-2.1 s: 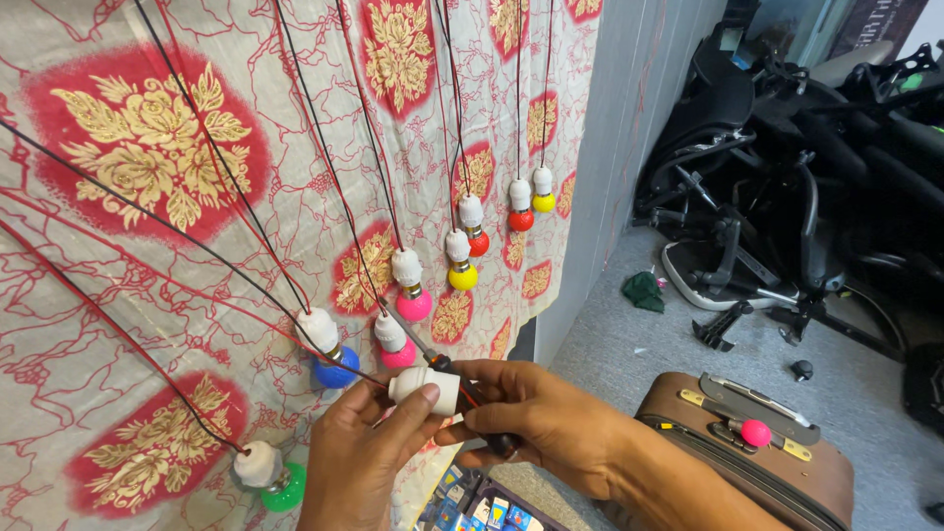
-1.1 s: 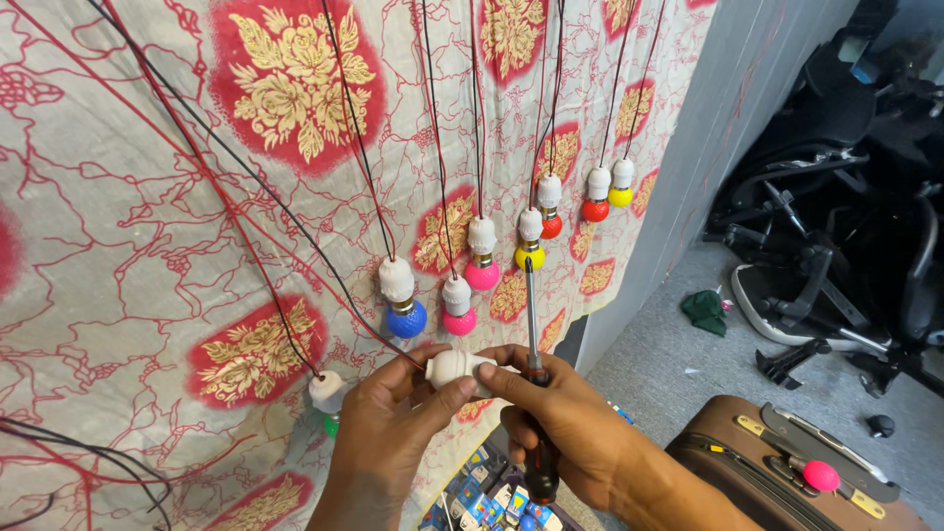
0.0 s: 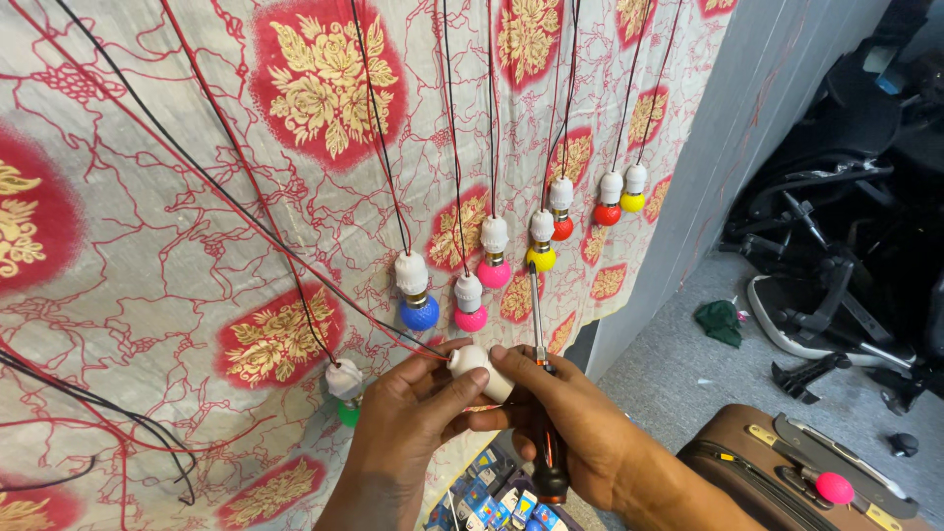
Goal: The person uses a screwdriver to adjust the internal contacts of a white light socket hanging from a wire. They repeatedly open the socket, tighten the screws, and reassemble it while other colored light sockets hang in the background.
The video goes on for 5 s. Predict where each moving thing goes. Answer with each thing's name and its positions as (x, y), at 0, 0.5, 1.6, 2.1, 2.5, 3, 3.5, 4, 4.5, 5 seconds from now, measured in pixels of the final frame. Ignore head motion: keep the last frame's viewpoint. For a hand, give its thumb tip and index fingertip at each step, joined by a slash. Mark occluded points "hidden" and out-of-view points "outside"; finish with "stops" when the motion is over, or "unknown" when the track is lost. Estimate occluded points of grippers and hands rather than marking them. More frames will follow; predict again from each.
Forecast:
white light socket on red and black wires: (479, 372) (490, 374) (481, 358) (467, 359) (462, 361) (467, 366) (482, 373) (482, 379) (476, 378) (479, 369)
left hand: (473, 376)/(479, 359) (481, 373)/(490, 367) (477, 370)/(477, 349) (460, 366)/(465, 344) (465, 367)/(467, 344) (453, 361)/(461, 357) (461, 365)/(476, 353) (464, 380)/(469, 352) (463, 373)/(469, 365) (469, 366)/(477, 342)
right hand: (504, 351)/(485, 375) (515, 356)/(505, 374) (495, 379)/(488, 360) (488, 351)/(477, 365) (483, 361)/(473, 362) (487, 369)/(478, 362) (504, 367)/(494, 377) (506, 373)/(499, 387) (492, 383)/(486, 380) (503, 348)/(484, 379)

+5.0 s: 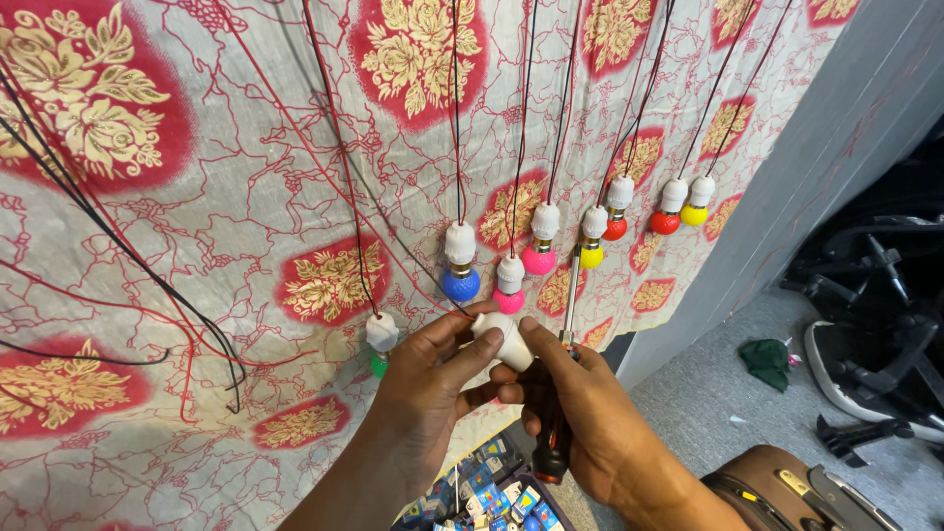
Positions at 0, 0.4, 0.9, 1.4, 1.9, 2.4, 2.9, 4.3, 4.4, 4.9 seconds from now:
white light socket on red and black wires: (504, 339) (488, 332) (459, 335) (439, 342) (422, 350) (420, 354) (421, 351) (429, 359) stops
screwdriver with black and red handle: (565, 361) (554, 358) (534, 357) (514, 366) (496, 379) (489, 380) stops
left hand: (496, 333)/(507, 314) (474, 333)/(486, 325) (449, 337)/(461, 332) (414, 338)/(438, 328) (395, 347)/(423, 343) (395, 341)/(408, 333) (391, 351)/(415, 345) (412, 345)/(428, 360) (410, 350)/(430, 361) (412, 356)/(429, 366)
right hand: (532, 324)/(507, 351) (513, 328)/(493, 351) (479, 345)/(473, 346) (457, 352)/(458, 357) (444, 351)/(441, 371) (436, 356)/(436, 370) (437, 355)/(439, 371) (431, 374)/(447, 371) stops

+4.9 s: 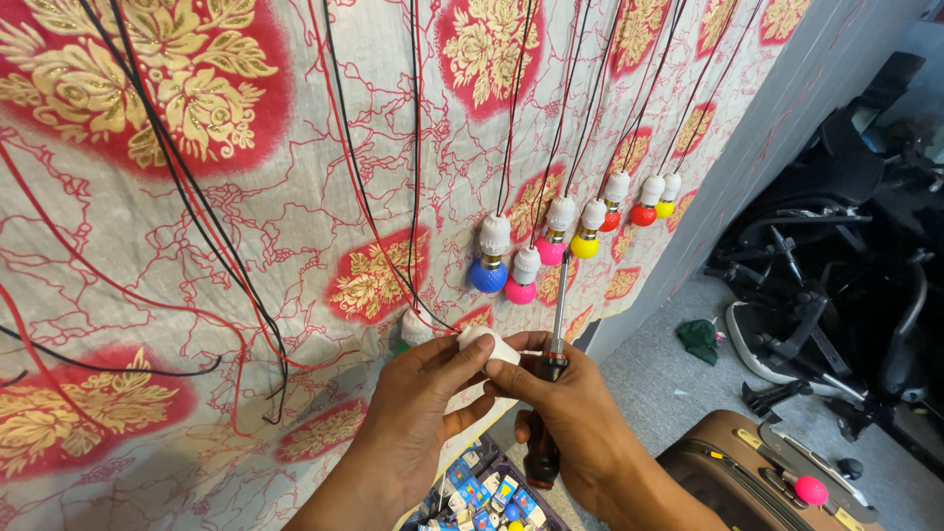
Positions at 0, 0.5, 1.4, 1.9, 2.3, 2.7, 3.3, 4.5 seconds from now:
white light socket on red and black wires: (491, 348) (490, 351) (489, 351) (493, 356) (496, 356) (497, 357) (492, 359) (367, 362)
screwdriver with black and red handle: (553, 367) (552, 364) (553, 363) (555, 370) (558, 370) (558, 371) (551, 381) (591, 411)
left hand: (478, 343)/(486, 353) (477, 337)/(485, 351) (472, 349)/(486, 356) (478, 347)/(491, 358) (480, 354)/(496, 357) (481, 348)/(500, 362) (480, 352)/(499, 356) (491, 395)/(498, 399)
right hand: (495, 364)/(498, 358) (489, 361)/(487, 351) (494, 364)/(487, 354) (494, 368)/(486, 358) (499, 368)/(492, 364) (498, 373)/(490, 366) (500, 370)/(489, 361) (557, 407)/(553, 397)

